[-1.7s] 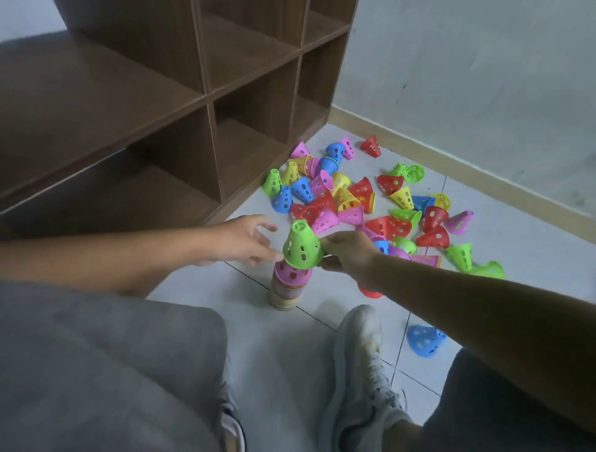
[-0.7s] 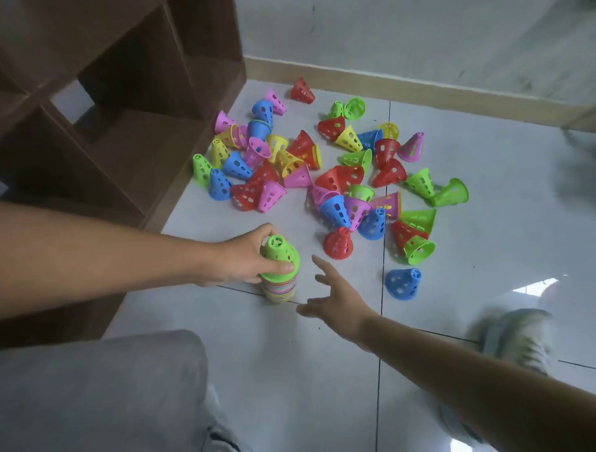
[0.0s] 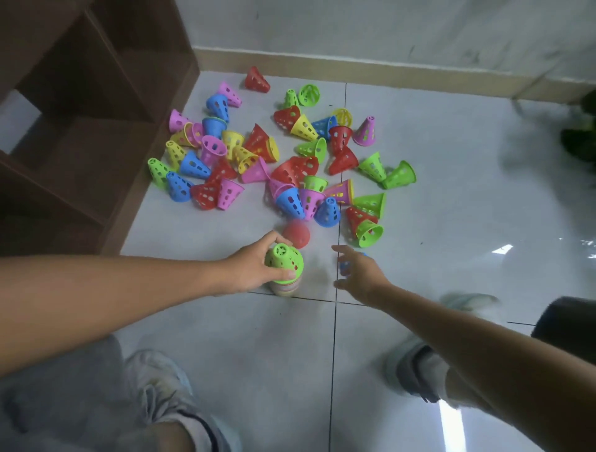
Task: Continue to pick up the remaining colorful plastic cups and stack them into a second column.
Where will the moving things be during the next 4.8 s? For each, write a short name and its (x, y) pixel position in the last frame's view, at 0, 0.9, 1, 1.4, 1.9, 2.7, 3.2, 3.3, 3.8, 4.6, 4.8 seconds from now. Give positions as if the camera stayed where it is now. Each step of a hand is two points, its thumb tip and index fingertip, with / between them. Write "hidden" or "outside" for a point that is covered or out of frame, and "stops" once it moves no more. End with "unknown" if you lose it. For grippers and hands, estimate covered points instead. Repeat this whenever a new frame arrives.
column of stacked cups: (286, 277) (309, 277) stops
green perforated cup: (285, 261) (307, 267) (307, 267) (307, 267) (307, 267) (307, 267) hidden hidden hidden hidden hidden
red perforated cup: (296, 233) (296, 233) (296, 233) (299, 234) (295, 214) (317, 253) (312, 272) (312, 272) hidden hidden hidden
red cup with green cup nested inside: (363, 226) (363, 225) (362, 225) (353, 225) (358, 222) (361, 185) (316, 243) (315, 250) (310, 261) stops
pink perforated cup: hidden hidden hidden hidden (301, 236) (301, 236) (301, 236) (301, 236) (301, 236) (304, 220) (315, 208)
blue perforated cup: (345, 267) (345, 267) (345, 267) (345, 267) (345, 267) (345, 267) (345, 267) (345, 267) (345, 267) (354, 262) (355, 258)
left hand: (296, 275)/(291, 250) (278, 233)/(274, 218) (290, 229)/(287, 213) (298, 236)/(298, 222) (294, 212)/(293, 198) (325, 250)/(315, 230) (271, 259)/(267, 245) (276, 248)/(270, 236) (298, 231)/(299, 216) (301, 217)/(296, 204) (310, 200)/(310, 192)
right hand: (336, 286)/(333, 251) (369, 234)/(378, 213) (368, 227)/(377, 213) (359, 213)/(368, 219) (374, 216)/(377, 210) (385, 192)/(371, 183) (336, 232)/(326, 228) (334, 239)/(325, 236) (343, 254)/(339, 252) (363, 259)/(360, 249) (368, 246)/(367, 241)

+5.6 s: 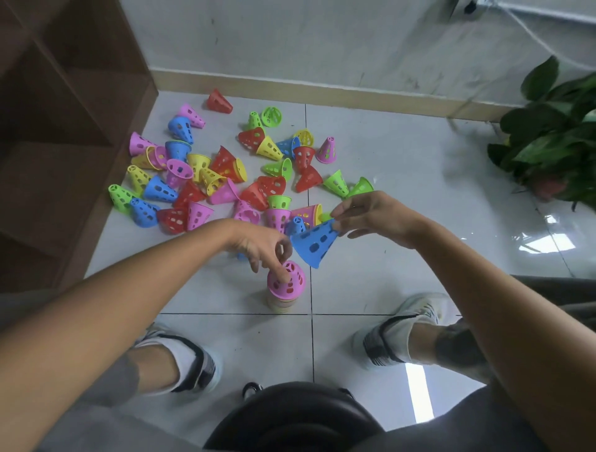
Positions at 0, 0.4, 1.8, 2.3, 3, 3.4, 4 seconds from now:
pink perforated cup: (286, 280) (282, 293) hidden hidden hidden hidden hidden
blue perforated cup: (315, 243) (287, 274) (287, 286) (287, 286) hidden hidden hidden
blue perforated cup: (242, 255) (256, 236) (254, 225) (284, 261) (286, 283) hidden hidden
blue perforated cup: (296, 226) (296, 226) (292, 236) (302, 241) (293, 251) (287, 274) (286, 283)
left hand: (288, 282)/(285, 264) (253, 245)/(242, 233) (241, 218)/(246, 216) (266, 251)/(272, 245) (264, 264)/(269, 260) (276, 216)/(273, 210) (278, 218)/(277, 200)
right hand: (336, 227)/(336, 220) (299, 262)/(297, 249) (301, 232)/(292, 222) (313, 232)/(308, 225) (313, 237)/(307, 223) (300, 270)/(293, 252) (303, 234)/(302, 227)

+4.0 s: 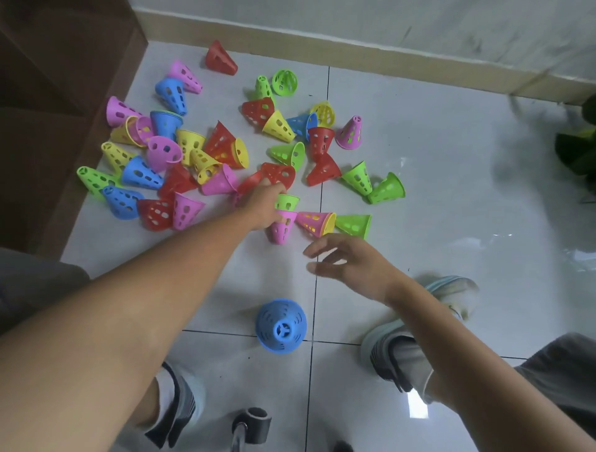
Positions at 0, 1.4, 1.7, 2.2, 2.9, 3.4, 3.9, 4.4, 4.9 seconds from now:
column of stacked cups: (281, 326) (281, 326) (281, 326) (281, 326) (285, 317) (309, 260) (307, 225) stops
pink cup with green cup nested inside: (283, 220) (279, 285) (283, 318) (282, 327) hidden hidden hidden hidden hidden
pink cup with yellow cup nested inside: (317, 224) (302, 211) (301, 225) (280, 324) (287, 315) (315, 246) (311, 205) stops
pink perforated cup: (241, 213) (241, 213) (241, 213) (241, 213) (241, 213) (241, 213) (241, 213) (243, 204) (250, 200)
left hand: (281, 221)/(282, 196) (261, 278)/(265, 261) (259, 320)/(267, 302) (261, 326)/(251, 301) (264, 307)/(287, 299) (302, 235)/(309, 237) (298, 193)/(293, 205) (263, 205)/(253, 197) (238, 206)/(236, 203)
right hand: (307, 267)/(307, 254) (323, 211)/(324, 203) (325, 221)/(311, 212) (299, 301)/(280, 293) (308, 303)/(303, 307) (331, 236)/(313, 242) (326, 195)/(311, 206) (354, 209)/(352, 213) (364, 227)/(360, 217)

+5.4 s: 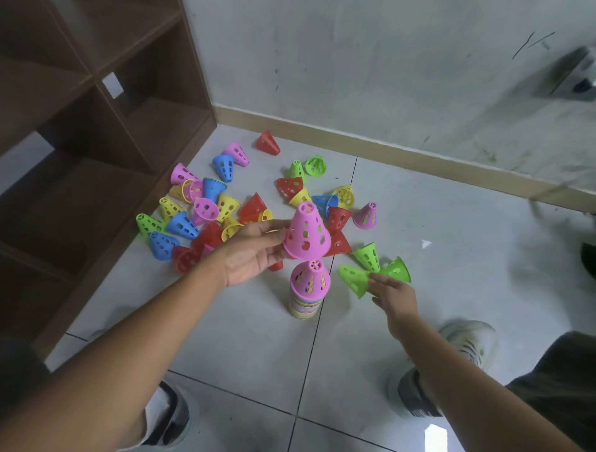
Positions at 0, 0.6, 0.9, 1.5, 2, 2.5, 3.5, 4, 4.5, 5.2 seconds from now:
pink perforated cup: (306, 233) (309, 277) (310, 284) hidden hidden hidden hidden hidden hidden hidden
green perforated cup: (356, 279) (331, 232) (314, 259) (310, 280) (310, 280) (310, 280) (310, 280) hidden hidden hidden
pink perforated cup: (210, 260) (210, 260) (210, 260) (214, 258) (212, 267) (208, 269) (310, 240) (311, 275) (306, 289) hidden
green perforated cup: (396, 271) (396, 271) (396, 271) (396, 271) (393, 270) (391, 271) (371, 249) (336, 228) (313, 277) (309, 289)
pink perforated cup: (244, 241) (244, 241) (244, 241) (244, 241) (244, 241) (244, 241) (244, 241) (244, 241) (253, 239) (231, 255)
left hand: (285, 234)/(295, 224) (296, 261)/(299, 258) (280, 258)/(278, 258) (213, 272)/(210, 251) (201, 273)/(207, 271) (202, 272)/(204, 272) (292, 227)/(300, 224) (289, 277)/(293, 264) (266, 251)/(264, 241) (264, 261)/(264, 257)
right hand: (369, 285)/(368, 279) (346, 232)/(334, 222) (334, 250)/(323, 241) (338, 273)/(334, 266) (381, 277)/(396, 259) (385, 281)/(399, 262) (387, 250)/(387, 252) (350, 225)/(335, 226) (332, 263)/(329, 263) (347, 255)/(349, 248)

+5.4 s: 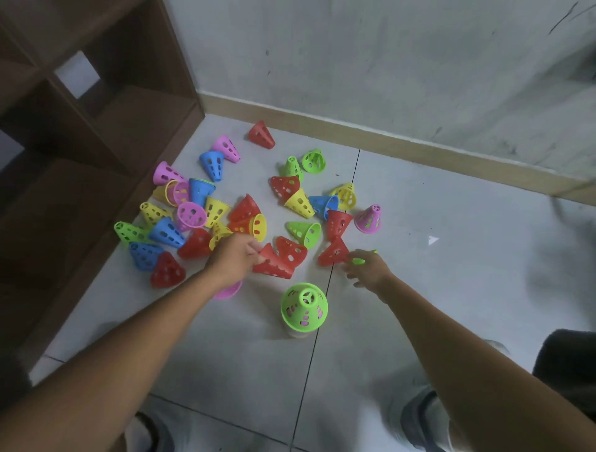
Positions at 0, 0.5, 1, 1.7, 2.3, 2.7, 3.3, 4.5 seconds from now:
pink perforated cup: (226, 290) (226, 290) (226, 290) (226, 290) (201, 291) (197, 280) (254, 266) (305, 304)
green perforated cup: (360, 260) (358, 288) (358, 288) (358, 288) (358, 288) (374, 331) (378, 328) (331, 223)
red perforated cup: (272, 262) (300, 241) (304, 295) (303, 317) hidden hidden hidden hidden
red perforated cup: (334, 253) (337, 251) (334, 225) (306, 283) (306, 301) (306, 301) (306, 301) hidden
left hand: (261, 260)/(260, 253) (281, 232)/(289, 222) (284, 282)/(294, 272) (252, 285)/(251, 280) (202, 297)/(207, 296) (197, 293)/(200, 282) (240, 264)/(241, 259) (290, 296)/(291, 279)
right hand: (344, 267)/(344, 261) (344, 252)/(339, 245) (355, 225)/(352, 218) (323, 265)/(306, 251) (343, 283)/(338, 275) (367, 333)/(370, 311) (381, 321)/(389, 319) (348, 251)/(364, 252)

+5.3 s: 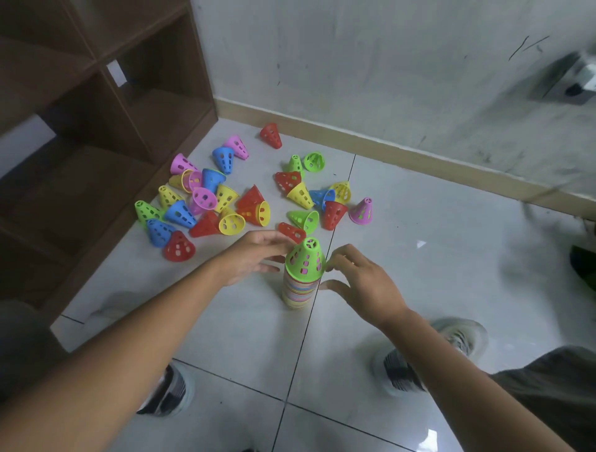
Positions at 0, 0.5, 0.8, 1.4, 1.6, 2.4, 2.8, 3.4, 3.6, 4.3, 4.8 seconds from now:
red perforated cup: (292, 232) (292, 232) (292, 232) (282, 225) (282, 216) (290, 215) (301, 245) (306, 264) (306, 264) hidden hidden
green perforated cup: (304, 220) (304, 220) (304, 220) (304, 215) (304, 215) (296, 185) (288, 173) (303, 250) (306, 261) (304, 281) (304, 281)
yellow perforated cup: (231, 222) (231, 222) (231, 222) (231, 222) (231, 222) (231, 222) (231, 222) (231, 222) (231, 222) (234, 220) (242, 233)
left hand: (294, 244)/(296, 247) (262, 239)/(262, 241) (281, 235)/(277, 228) (280, 228)/(281, 227) (274, 224)/(272, 221) (277, 212)/(280, 213) (285, 244)/(293, 232) (260, 242)/(258, 242) (244, 225)/(240, 223) (242, 209)/(235, 209) (234, 227)/(232, 229)
right hand: (321, 285)/(329, 269) (333, 264)/(332, 249) (327, 248)/(322, 236) (307, 222)/(308, 209) (310, 218)/(308, 211) (314, 178)/(313, 171) (308, 161)/(287, 162) (309, 222)/(293, 227) (311, 232)/(296, 237) (325, 220)/(320, 217) (336, 227)/(336, 221)

